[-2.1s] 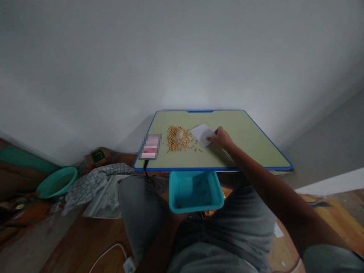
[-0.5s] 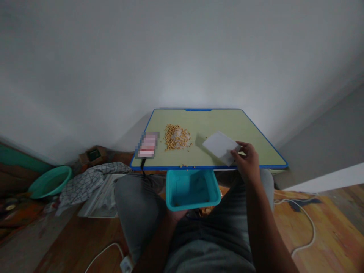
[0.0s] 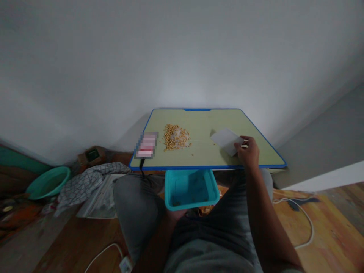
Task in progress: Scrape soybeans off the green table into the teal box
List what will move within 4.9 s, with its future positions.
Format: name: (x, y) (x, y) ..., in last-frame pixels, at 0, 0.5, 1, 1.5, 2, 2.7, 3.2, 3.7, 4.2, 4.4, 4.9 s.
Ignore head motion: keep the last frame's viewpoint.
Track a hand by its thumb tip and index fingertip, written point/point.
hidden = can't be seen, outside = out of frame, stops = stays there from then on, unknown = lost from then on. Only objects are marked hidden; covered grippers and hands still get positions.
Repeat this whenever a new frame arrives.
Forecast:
white plastic scraper: (227, 141) (217, 151) (211, 165) (213, 156) (216, 138) (214, 137) (211, 137) (209, 136) (206, 138) stops
right hand: (236, 144)/(240, 138) (224, 153)/(229, 148) (220, 160)/(216, 152) (223, 154)/(222, 147) (224, 139)/(228, 133) (218, 145)/(225, 134) (218, 145)/(224, 134) (218, 147)/(221, 132) (217, 147)/(218, 132) stops

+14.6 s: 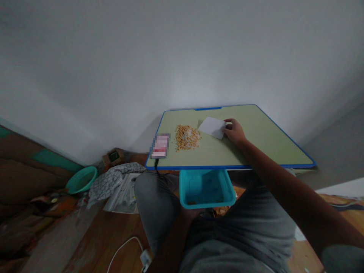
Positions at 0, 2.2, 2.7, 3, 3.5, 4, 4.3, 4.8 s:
white plastic scraper: (212, 127) (212, 134) (211, 135) (211, 135) (230, 135) (229, 154) (227, 162) (243, 142)
left hand: (189, 190)/(200, 187) (188, 189)/(200, 186) (189, 189)/(201, 186) (189, 188)/(203, 186) (191, 187)/(204, 184) (193, 183)/(209, 179) (190, 184)/(207, 179) (189, 185)/(207, 181)
right hand: (222, 131)/(223, 123) (219, 132)/(218, 128) (220, 133)/(218, 130) (220, 132)/(218, 129) (240, 133)/(238, 129) (242, 152)/(238, 147) (236, 154)/(230, 151) (254, 142)/(254, 136)

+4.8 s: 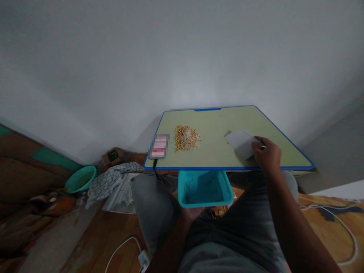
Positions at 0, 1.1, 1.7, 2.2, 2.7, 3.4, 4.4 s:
white plastic scraper: (242, 143) (213, 142) (212, 137) (214, 136) (212, 138) (211, 139) (225, 141)
right hand: (253, 143)/(253, 138) (222, 140)/(221, 136) (220, 143)/(224, 134) (222, 140)/(229, 138) (220, 142)/(226, 140) (219, 143)/(224, 140) (235, 144)/(239, 142)

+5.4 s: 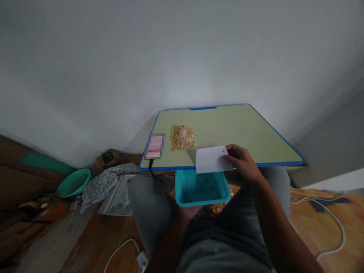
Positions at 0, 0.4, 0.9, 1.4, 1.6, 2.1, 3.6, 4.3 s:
white plastic scraper: (213, 160) (211, 132) (203, 135) (203, 136) (202, 137) (202, 137) (214, 139) (211, 138)
right hand: (222, 157)/(224, 153) (219, 138)/(225, 135) (211, 139)/(216, 136) (212, 139)/(216, 136) (211, 140)/(215, 136) (211, 140)/(216, 137) (222, 142)/(227, 139) (218, 140)/(223, 137)

